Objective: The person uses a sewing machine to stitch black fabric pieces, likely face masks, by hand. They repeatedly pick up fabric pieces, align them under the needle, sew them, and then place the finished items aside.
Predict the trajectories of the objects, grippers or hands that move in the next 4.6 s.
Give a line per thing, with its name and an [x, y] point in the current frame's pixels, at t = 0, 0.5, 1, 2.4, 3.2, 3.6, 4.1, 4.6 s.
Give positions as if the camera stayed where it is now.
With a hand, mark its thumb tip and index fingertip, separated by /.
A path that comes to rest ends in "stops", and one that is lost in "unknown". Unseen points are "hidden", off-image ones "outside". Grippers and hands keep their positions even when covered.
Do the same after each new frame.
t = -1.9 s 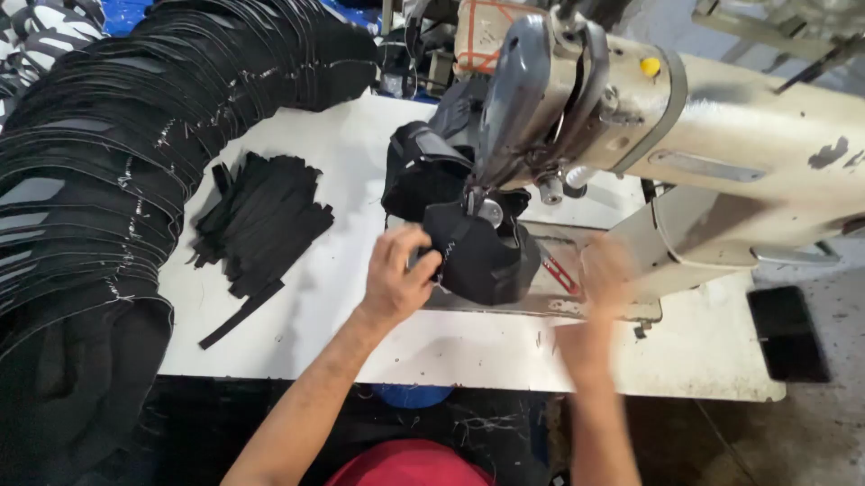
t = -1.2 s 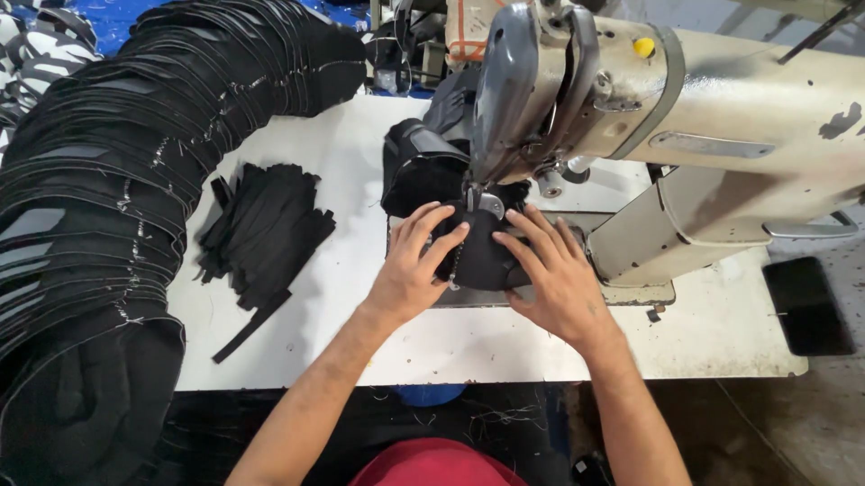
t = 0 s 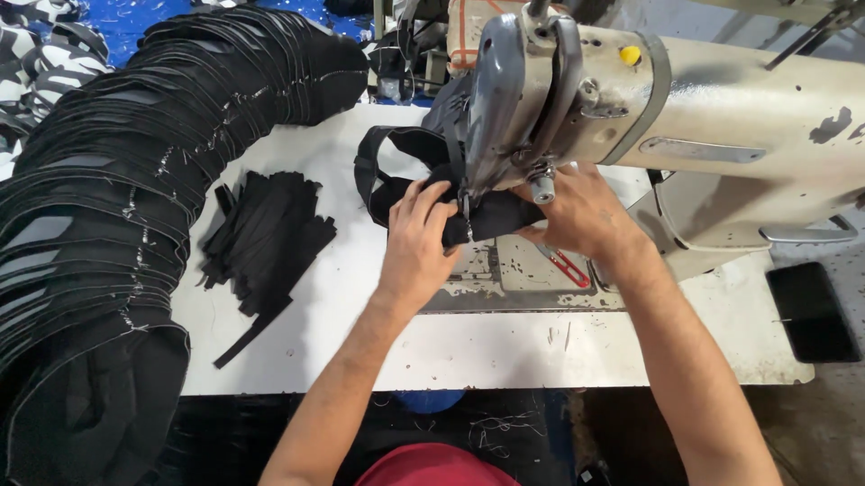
black fabric shoe upper: [480, 216] [433, 186] [433, 186] [433, 186] [433, 186] [433, 186] [433, 186] [441, 146]
black fabric shoe upper: hidden hidden hidden [417, 329] [473, 279] [472, 261] [475, 257] [475, 269]
left hand: [454, 239]/[454, 210] [392, 226]/[336, 195] [389, 246]/[382, 219] [482, 408]/[454, 388] [460, 243]/[447, 230] [450, 211]/[443, 208] [454, 196]/[451, 187] [454, 188]/[435, 148]
right hand: [519, 237]/[510, 190] [532, 220]/[548, 203] [527, 218]/[532, 203] [496, 396]/[492, 376] [503, 243]/[508, 236] [500, 220]/[502, 222] [558, 244]/[559, 240] [572, 275]/[567, 272]

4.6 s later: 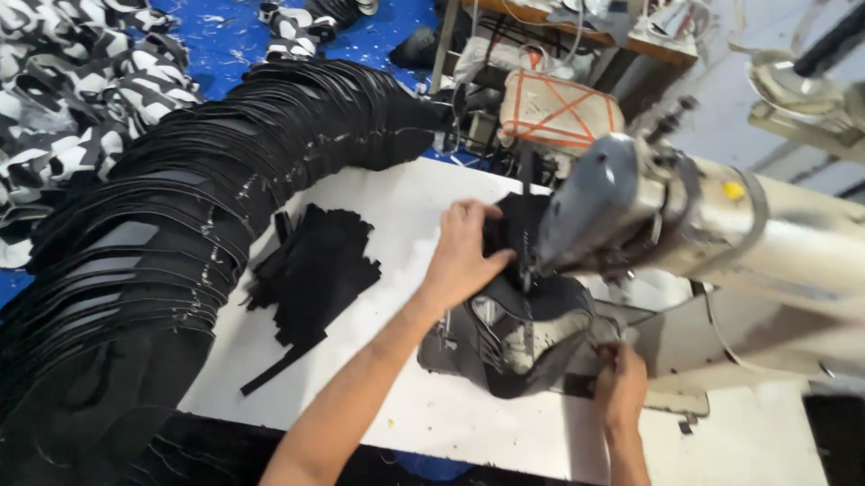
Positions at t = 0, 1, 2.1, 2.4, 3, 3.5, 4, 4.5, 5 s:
black fabric shoe upper: [520, 227] [492, 192] stops
black fabric shoe upper: [524, 331] [524, 331] [524, 331] [514, 330] [508, 322] [512, 330] [515, 332] [507, 343] [511, 347]
red thread snips: [604, 351] hidden hidden [635, 408] stops
left hand: [508, 257]/[496, 217] [476, 196]/[453, 173] [433, 359]/[433, 349] [519, 372]/[517, 370] [478, 344]/[477, 337] [522, 310]/[511, 302] [517, 303]/[489, 279] [500, 331]/[516, 312] [503, 321]/[514, 303]
right hand: [606, 355]/[600, 350] [567, 267]/[576, 263] [581, 367]/[610, 339] [548, 338]/[548, 312] [559, 340]/[543, 322] [541, 337]/[543, 331] [537, 342]/[544, 328] [535, 327]/[541, 308] [630, 340]/[652, 305]

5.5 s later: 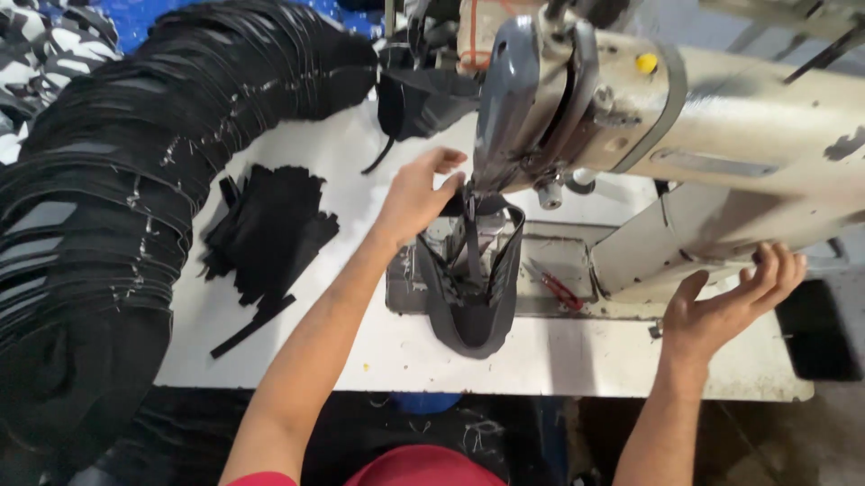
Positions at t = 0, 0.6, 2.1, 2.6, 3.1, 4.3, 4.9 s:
black fabric shoe upper: [470, 273] [463, 276] [480, 262] [482, 251] [487, 229] [475, 193] [475, 193]
black fabric shoe upper: hidden hidden hidden hidden hidden [101, 386] [129, 427]
narrow black fabric strip: [472, 243] [508, 230] hidden [468, 181] [470, 167] [474, 118] [474, 118]
left hand: [458, 174]/[460, 158] [456, 222]/[436, 211] [416, 261]/[423, 258] [459, 290]/[474, 243] [465, 261]/[470, 224] [30, 416]/outside [8, 441]/outside
right hand: [705, 278]/[760, 250] [713, 279]/[772, 247] [689, 273]/[765, 251] [515, 289]/[502, 249] [524, 267]/[507, 220] [466, 359]/[453, 347] [446, 390]/[431, 383]

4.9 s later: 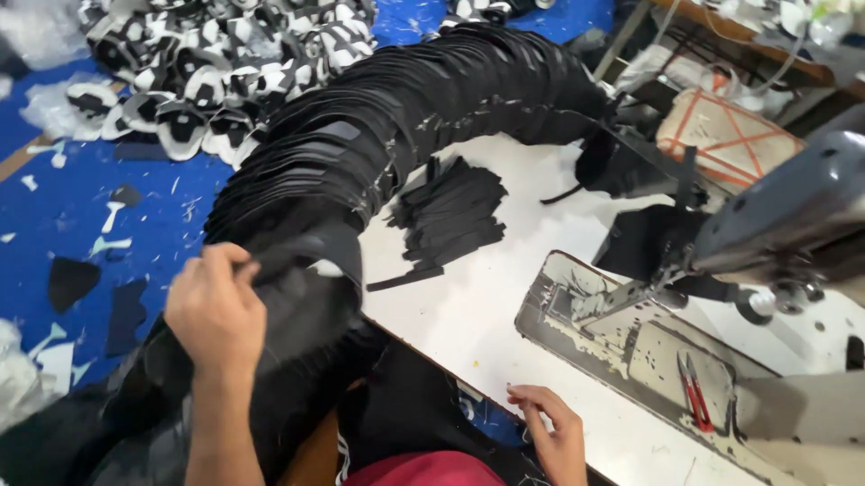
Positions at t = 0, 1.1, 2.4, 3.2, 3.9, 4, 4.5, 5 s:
black fabric shoe upper: [651, 247] [651, 247] [636, 194] [639, 167] [605, 197] stops
black fabric shoe upper: [300, 290] [628, 422] [607, 295] [607, 295] [607, 295] [607, 295] [607, 295] [629, 278]
red thread snips: [695, 394] [695, 394] [709, 366] [686, 370] [665, 375] [664, 377] [711, 379] [711, 379]
left hand: [246, 254]/[232, 258] [637, 422]/[637, 378] [634, 225]/[627, 168] [625, 153]/[609, 129] [476, 226]/[474, 213] [475, 230]/[474, 222] [483, 230]/[487, 217] [621, 323]/[636, 322]
right hand: [525, 402]/[514, 389] [655, 446]/[675, 380] [682, 372]/[685, 363] [692, 260]/[689, 253] [646, 372]/[656, 368] [644, 373]/[655, 369] [645, 381]/[657, 370] [646, 298]/[731, 276]

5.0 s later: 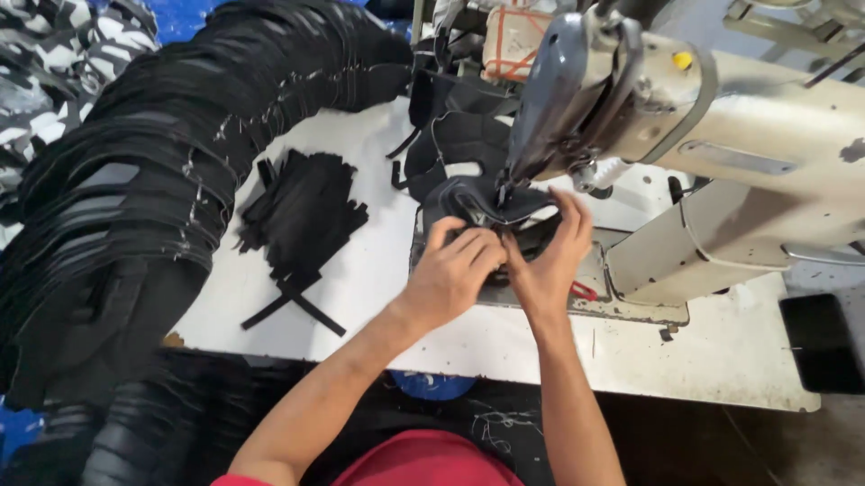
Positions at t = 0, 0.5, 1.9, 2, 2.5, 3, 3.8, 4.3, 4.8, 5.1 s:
black fabric shoe upper: [493, 223] [490, 227] [499, 233] [498, 236] [500, 240] [503, 237] [497, 229] [489, 232] [495, 225] [485, 241]
narrow black fabric strip: hidden hidden [481, 238] [483, 247] [490, 259] [493, 258] [504, 246] [498, 250] [496, 235] [492, 232]
left hand: [489, 270]/[500, 264] [436, 271]/[445, 268] [481, 210]/[480, 205] [478, 214]/[475, 208] [497, 220]/[488, 214] [498, 213]/[475, 193] [483, 235]/[493, 227] [486, 237]/[494, 224] [475, 215]/[489, 205] [485, 172]/[484, 150]
right hand: [508, 236]/[562, 191] [547, 271]/[537, 238] [517, 248]/[514, 236] [514, 246]/[519, 248] [514, 243]/[520, 240] [513, 242]/[517, 228] [513, 229]/[517, 214] [518, 230]/[520, 205] [723, 283]/[774, 247] [714, 274]/[778, 246]

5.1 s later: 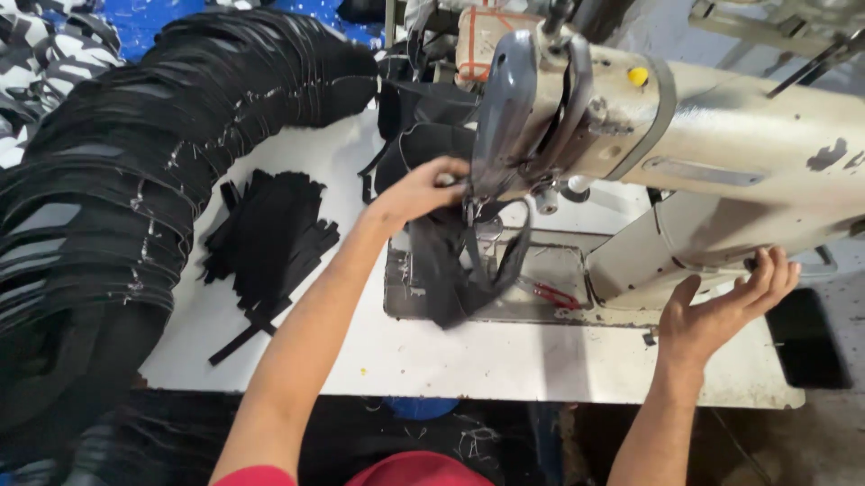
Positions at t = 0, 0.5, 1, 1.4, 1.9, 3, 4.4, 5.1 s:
black fabric shoe upper: [423, 151] [423, 151] [423, 151] [423, 151] [423, 151] [423, 151] [367, 170] [345, 361]
black fabric shoe upper: [466, 257] [466, 262] [467, 267] [467, 264] [474, 268] [479, 240] [445, 206] [445, 206]
narrow black fabric strip: [472, 250] hidden hidden hidden hidden hidden [418, 136] [418, 136]
left hand: [461, 188]/[459, 165] [444, 235]/[415, 232] [411, 256]/[397, 224] [413, 244]/[412, 211] [415, 284]/[419, 280] [444, 265]/[462, 228] [357, 171]/[336, 158] [295, 364]/[282, 336]
right hand: [699, 284]/[763, 256] [708, 285]/[762, 247] [706, 281]/[772, 250] [700, 283]/[762, 253] [693, 287]/[762, 258] [498, 277]/[490, 239] [471, 344]/[461, 331] [406, 351]/[389, 317]

